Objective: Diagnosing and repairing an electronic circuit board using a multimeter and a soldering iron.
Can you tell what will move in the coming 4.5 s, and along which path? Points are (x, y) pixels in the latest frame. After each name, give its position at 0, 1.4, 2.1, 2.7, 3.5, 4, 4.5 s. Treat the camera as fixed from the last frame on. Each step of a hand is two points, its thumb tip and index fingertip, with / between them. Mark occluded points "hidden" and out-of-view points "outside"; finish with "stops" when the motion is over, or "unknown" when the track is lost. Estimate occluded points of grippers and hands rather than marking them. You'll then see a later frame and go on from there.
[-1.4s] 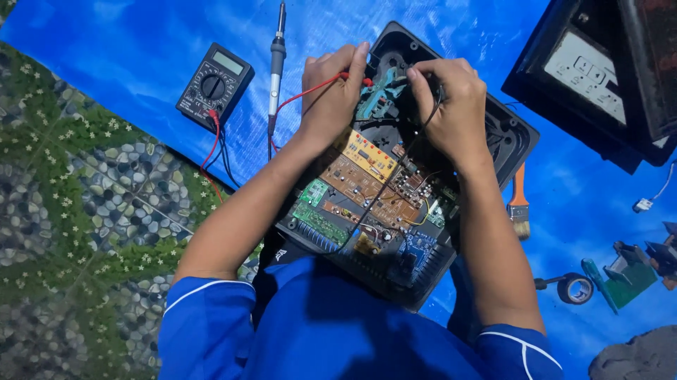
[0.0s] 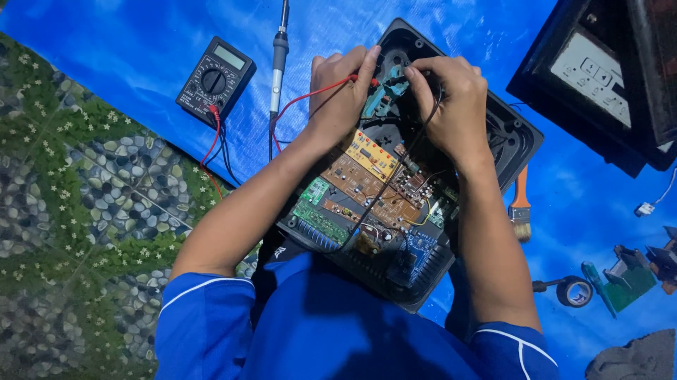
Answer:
red multimeter probe: (364, 80) (436, 72) (440, 65) (439, 68) (440, 65) (371, 85) (334, 131)
black multimeter probe: (417, 75) (482, 98) (482, 98) (475, 99) (473, 98) (471, 104) (398, 131)
left hand: (377, 54)/(368, 76) (459, 47)/(441, 74) (460, 41)/(442, 68) (459, 41)/(442, 69) (460, 37)/(439, 68) (386, 45)/(368, 87) (333, 97)/(328, 133)
right hand: (408, 72)/(413, 68) (485, 94)/(488, 93) (483, 91)/(486, 92) (478, 93)/(480, 93) (477, 92)/(478, 92) (475, 100)/(478, 99) (395, 126)/(392, 124)

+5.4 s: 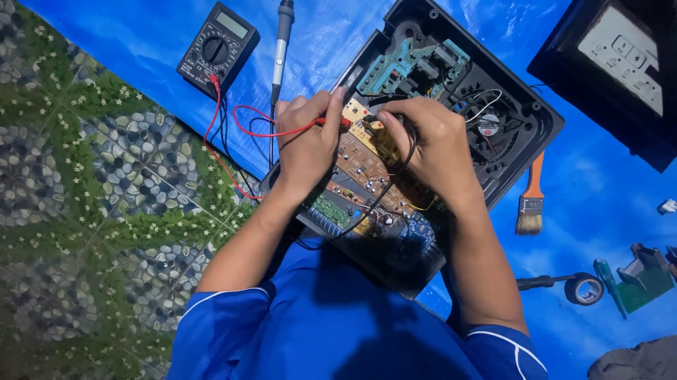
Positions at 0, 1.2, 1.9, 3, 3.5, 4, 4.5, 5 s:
left hand: (342, 89)/(333, 125) (351, 93)/(341, 125) stops

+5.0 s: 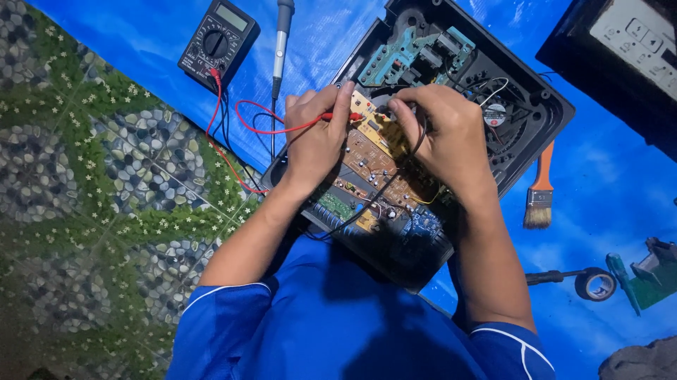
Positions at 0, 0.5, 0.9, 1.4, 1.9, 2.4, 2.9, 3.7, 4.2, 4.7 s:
red multimeter probe: (343, 116) (344, 105) (347, 106) (347, 106) (348, 107) (351, 109) (350, 108) (354, 111) (355, 112) (360, 115)
black multimeter probe: (396, 107) (396, 103) (395, 103) (393, 104) (395, 104) (395, 105) (395, 105) (398, 103) (398, 103) (419, 106)
left hand: (352, 85)/(343, 117) (354, 76)/(344, 103) (359, 78)/(355, 97) (359, 78)/(355, 94) (360, 80)/(355, 96) (363, 76)/(350, 110) (363, 76)/(352, 107) (369, 82)/(356, 111) (371, 82)/(357, 113) (375, 85)/(362, 119)
right hand: (396, 103)/(396, 102) (395, 99)/(400, 93) (391, 102)/(396, 94) (391, 101)/(396, 95) (393, 101)/(398, 95) (394, 99)/(394, 98) (394, 99)/(394, 101) (396, 99)/(398, 101) (395, 97)/(396, 100) (417, 101)/(415, 102)

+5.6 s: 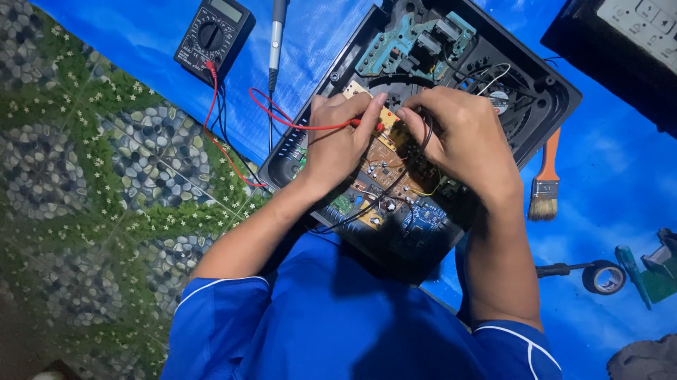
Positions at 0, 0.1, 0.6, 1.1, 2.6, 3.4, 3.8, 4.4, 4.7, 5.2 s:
red multimeter probe: (367, 125) (367, 125) (367, 126) (367, 125) (372, 124) (380, 120) (382, 120) (382, 119) (383, 120) (375, 122)
black multimeter probe: (408, 116) (408, 116) (409, 115) (416, 113) (420, 114) (416, 113) (414, 113) (416, 113) (416, 112) (423, 114)
left hand: (385, 96)/(371, 125) (386, 97)/(372, 125) (383, 97)/(370, 127) (385, 97)/(370, 126) (391, 96)/(376, 124) (398, 94)/(382, 121) (401, 93)/(386, 118) (401, 91)/(388, 117) (403, 93)/(387, 119) (392, 97)/(383, 116)
right hand: (406, 114)/(407, 111) (407, 113)/(405, 111) (407, 112)/(405, 111) (414, 112)/(413, 109) (418, 109)/(418, 109) (418, 112)/(417, 109) (416, 111)/(414, 107) (416, 109)/(415, 108) (418, 110)/(417, 106) (425, 116)/(430, 109)

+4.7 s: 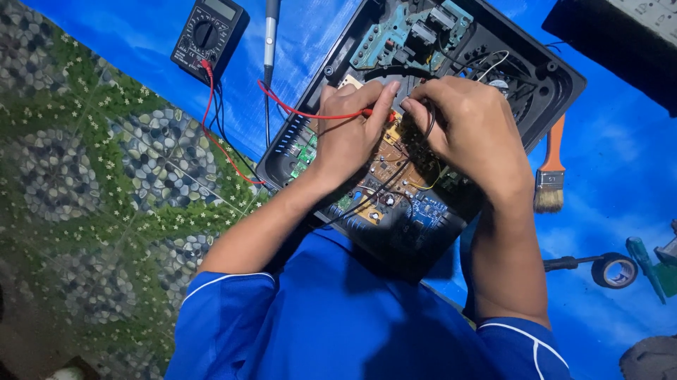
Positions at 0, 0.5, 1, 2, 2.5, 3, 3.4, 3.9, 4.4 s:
red multimeter probe: (380, 114) (373, 116) (367, 114) (366, 115) (353, 113) (320, 119) (297, 115) (302, 138) (273, 160)
black multimeter probe: (414, 106) (419, 106) (419, 109) (412, 108) (415, 107) (412, 102) (450, 89) (357, 129) (276, 134)
left hand: (398, 86)/(384, 113) (388, 91)/(380, 111) (381, 87)/(377, 103) (380, 89)/(375, 104) (364, 84)/(360, 108) (323, 89)/(319, 118) (287, 85)/(299, 116) (294, 107)/(307, 130) (262, 130)/(290, 142)
right hand: (415, 103)/(414, 99) (422, 109)/(426, 101) (421, 115)/(422, 104) (412, 111)/(412, 100) (416, 110)/(418, 100) (409, 100)/(415, 93) (442, 88)/(447, 78) (346, 124)/(342, 111) (282, 159)/(264, 156)

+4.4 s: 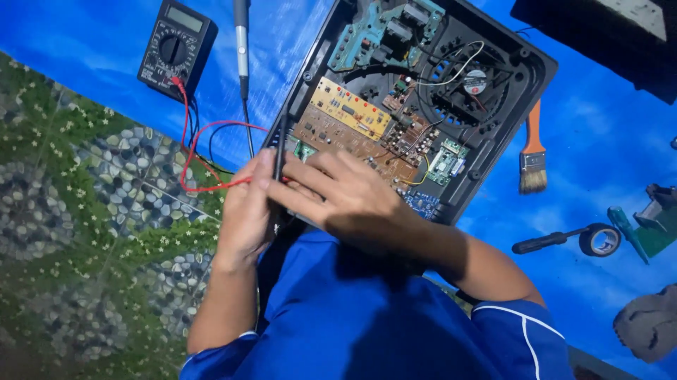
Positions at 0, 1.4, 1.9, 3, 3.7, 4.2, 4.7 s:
red multimeter probe: (277, 180) (190, 146) (158, 215) hidden hidden hidden hidden
black multimeter probe: (279, 156) (172, 113) (151, 190) hidden hidden hidden hidden
gray and white soldering iron: (241, 28) (241, 28) (241, 28) (241, 28) (221, 26) outside outside
left hand: (263, 153)/(292, 161) (168, 126)/(199, 139) (129, 200)/(154, 211) (182, 197)/(176, 192) (193, 172)/(208, 168) (238, 199)/(247, 206) (265, 199)/(232, 192)
right hand: (291, 183)/(272, 182) (313, 206)/(309, 204) (310, 182)/(298, 165) (174, 47)/(161, 37) (205, 26)/(204, 29) outside outside

